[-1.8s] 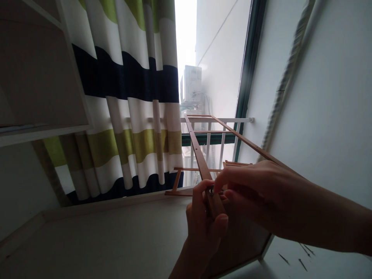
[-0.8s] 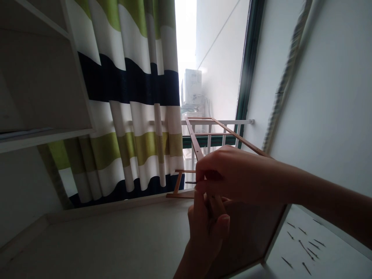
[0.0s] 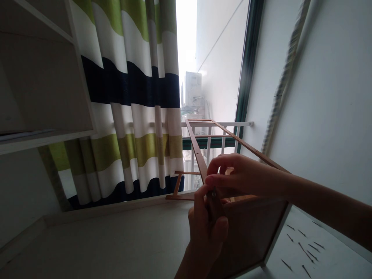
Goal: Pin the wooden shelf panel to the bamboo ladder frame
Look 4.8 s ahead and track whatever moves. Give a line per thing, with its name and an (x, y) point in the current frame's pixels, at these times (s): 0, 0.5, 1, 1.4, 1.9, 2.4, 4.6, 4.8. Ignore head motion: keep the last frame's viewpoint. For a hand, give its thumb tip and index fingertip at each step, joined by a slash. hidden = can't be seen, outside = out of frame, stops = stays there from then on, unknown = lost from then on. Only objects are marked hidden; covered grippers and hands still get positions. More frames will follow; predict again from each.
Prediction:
bamboo ladder frame: (202, 166) (202, 166) (203, 165) (197, 149) (203, 166) (203, 166) (195, 146) (195, 146)
wooden shelf panel: (249, 235) (244, 243) (246, 246) (249, 233) (250, 233) (243, 250) (250, 235) (250, 234)
small metal hex key: (210, 189) (221, 193) (210, 215) (190, 177) (215, 185) (220, 196) hidden hidden
left hand: (224, 218)/(214, 187) (226, 218)/(215, 188) (221, 212)/(216, 194) (222, 215)/(212, 187) (224, 216)/(213, 187) (224, 214)/(215, 189) (224, 212)/(218, 197) (225, 213)/(213, 185)
right hand: (207, 185)/(210, 185) (235, 203)/(220, 195) (224, 210)/(220, 223) (199, 186)/(201, 186) (213, 179)/(214, 182) (231, 215)/(218, 210) (187, 187)/(186, 191) (196, 175)/(200, 180)

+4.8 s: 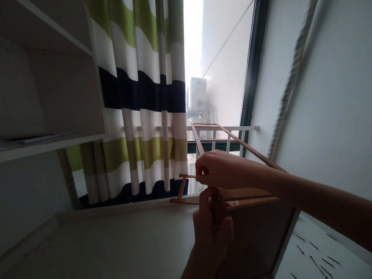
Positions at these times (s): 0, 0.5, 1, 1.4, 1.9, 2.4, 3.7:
bamboo ladder frame: (201, 150) (207, 169) (207, 168) (200, 152) (207, 169) (207, 170) (206, 163)
wooden shelf panel: (256, 239) (254, 240) (246, 262) (256, 237) (257, 237) (248, 267) (270, 253)
small metal hex key: hidden (224, 190) (224, 190) (224, 190) (225, 191) (223, 203) hidden
left hand: (230, 217)/(218, 188) (231, 219)/(218, 191) (222, 207)/(225, 210) (231, 219)/(218, 191) (233, 219)/(220, 193) (230, 218)/(222, 199) (250, 248)/(227, 198)
right hand: (201, 178)/(206, 184) (236, 188)/(242, 198) (195, 226)/(210, 217) (192, 177)/(206, 179) (230, 187)/(246, 191) (228, 224)/(243, 234) (188, 198)/(189, 193)

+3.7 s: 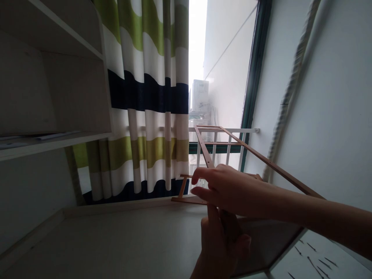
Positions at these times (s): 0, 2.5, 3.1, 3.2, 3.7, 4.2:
wooden shelf panel: (266, 243) (275, 232) (277, 233) (278, 234) (277, 235) (277, 238)
left hand: (248, 237)/(227, 194) (236, 262)/(219, 191) (239, 257)/(215, 193) (239, 258)/(216, 193) (227, 231)/(217, 198) (242, 215)/(229, 205)
right hand: (193, 192)/(193, 189) (224, 209)/(211, 198) (222, 206)/(218, 195) (223, 206)/(219, 195) (222, 200)/(222, 196) (227, 212)/(228, 202)

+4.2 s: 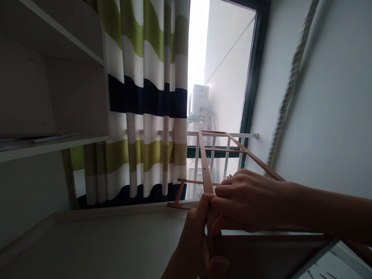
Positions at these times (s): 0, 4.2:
bamboo ladder frame: (206, 173) (273, 179)
wooden shelf panel: (267, 254) (298, 251)
left hand: (232, 227)/(221, 215) (314, 257)/(332, 237)
right hand: (216, 223)/(218, 213) outside

